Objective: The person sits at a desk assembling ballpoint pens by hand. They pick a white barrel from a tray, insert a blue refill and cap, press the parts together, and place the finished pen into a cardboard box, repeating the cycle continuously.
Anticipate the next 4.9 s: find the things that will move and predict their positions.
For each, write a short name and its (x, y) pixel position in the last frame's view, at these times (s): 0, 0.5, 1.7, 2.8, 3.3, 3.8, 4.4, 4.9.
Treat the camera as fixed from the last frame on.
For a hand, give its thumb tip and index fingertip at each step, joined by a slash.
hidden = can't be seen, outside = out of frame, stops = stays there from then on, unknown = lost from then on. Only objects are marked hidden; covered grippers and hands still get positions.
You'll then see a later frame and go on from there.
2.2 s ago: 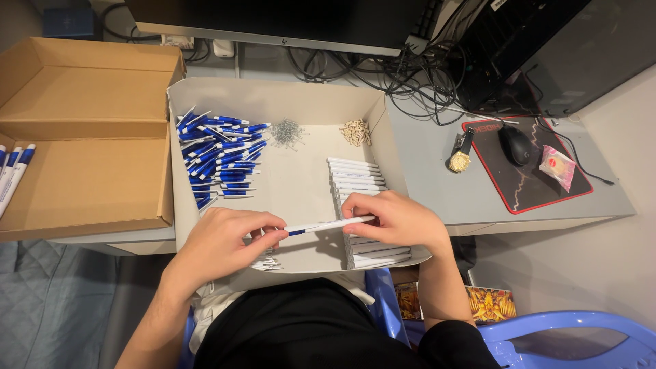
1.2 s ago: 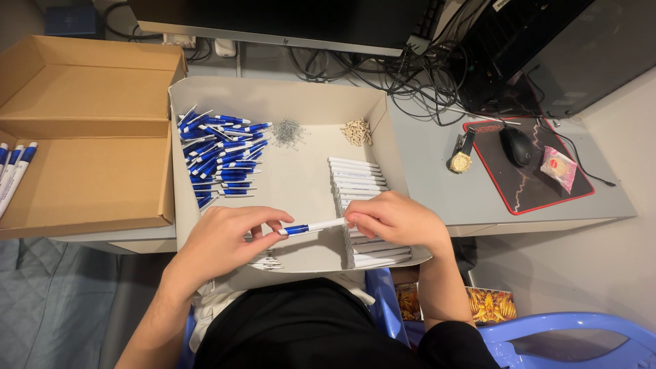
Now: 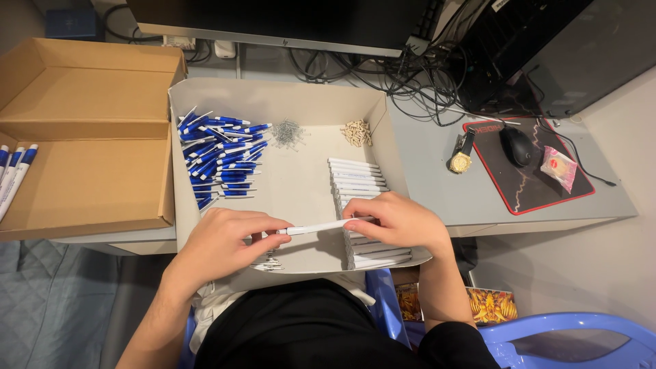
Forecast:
left hand: (283, 236)/(294, 231) (281, 234)/(286, 242) (278, 239)/(293, 226) (286, 238)/(298, 225) (286, 238)/(294, 232) (283, 234)/(284, 246) (288, 247)/(294, 221) (281, 242)/(291, 226)

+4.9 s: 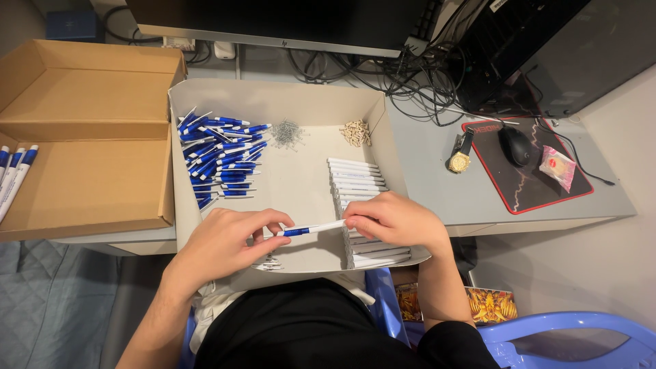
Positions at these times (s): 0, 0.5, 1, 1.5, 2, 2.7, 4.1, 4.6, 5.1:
blue pen cap with white clip: (294, 233) (295, 227) (293, 224) (285, 215) (268, 173) (334, 108) (300, 109) hidden hidden
left hand: (280, 241)/(291, 226) (279, 236)/(289, 225) (276, 230)/(289, 224) (268, 223)/(280, 212) (251, 183)/(261, 166) (324, 106)/(314, 99) (279, 102)/(278, 106) (166, 107)/(170, 117) (168, 112)/(173, 126)

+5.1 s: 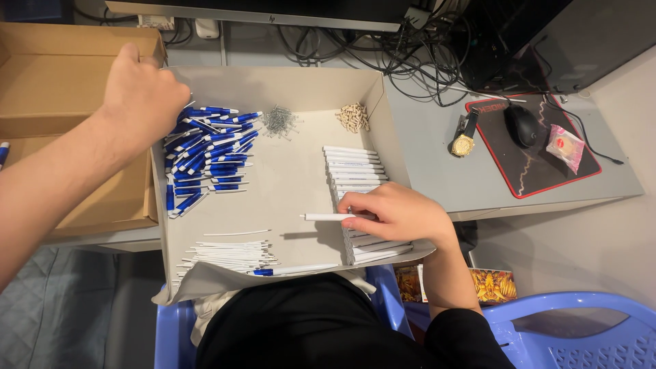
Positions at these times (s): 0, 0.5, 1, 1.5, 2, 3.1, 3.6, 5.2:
white pen barrel: (335, 217) (335, 213) (329, 216) (306, 227) hidden hidden hidden hidden
thin white ink refill: hidden hidden hidden (298, 229) (279, 236) (256, 233) hidden hidden
left hand: (148, 104)/(155, 119) (161, 115)/(168, 129) (249, 220)/(263, 231) (261, 237)/(269, 241) (247, 246)/(240, 261) (197, 246)/(193, 253) (175, 238)/(174, 255) unknown
right hand: (347, 221)/(350, 220) (350, 218)/(344, 215) (345, 220)/(332, 212) (324, 230)/(297, 218) (300, 228)/(301, 224) (334, 142)/(326, 133) (329, 117)/(323, 114) (310, 116)/(292, 114)

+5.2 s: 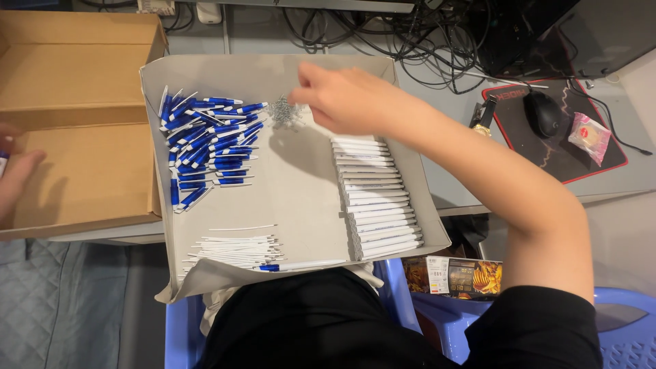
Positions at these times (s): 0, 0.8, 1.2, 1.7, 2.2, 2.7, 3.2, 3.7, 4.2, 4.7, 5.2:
white ballpoint pen with blue cap: (2, 166) (2, 165) (12, 165) (10, 161) (81, 144) (174, 120) (271, 177) (308, 199) (311, 210) (312, 206) (318, 205)
right hand: (317, 103)/(298, 102) (357, 196)/(345, 197) (361, 208)/(344, 205) (363, 215)/(347, 213) (363, 226)/(350, 219) (364, 233)/(355, 224) (360, 213)/(354, 194) (345, 207)/(341, 207) (352, 202)/(354, 215) (351, 205)/(343, 204) (352, 199)/(347, 206)

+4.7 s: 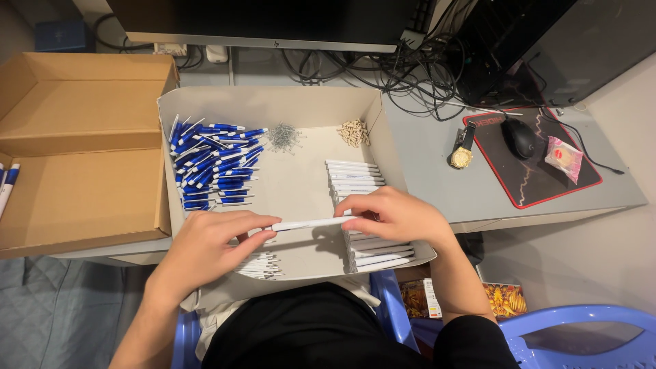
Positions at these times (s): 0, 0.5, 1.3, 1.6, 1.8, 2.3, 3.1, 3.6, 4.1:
left hand: (267, 232)/(281, 225) (273, 241)/(286, 220) (272, 241)/(284, 225) (273, 239)/(286, 227) stops
right hand: (347, 222)/(339, 221) (347, 216)/(343, 223) (350, 213)/(349, 229) (350, 215)/(352, 231) (350, 217)/(353, 231) (349, 216)/(357, 230) (349, 215)/(357, 229) (348, 215)/(356, 228) (348, 215)/(351, 228)

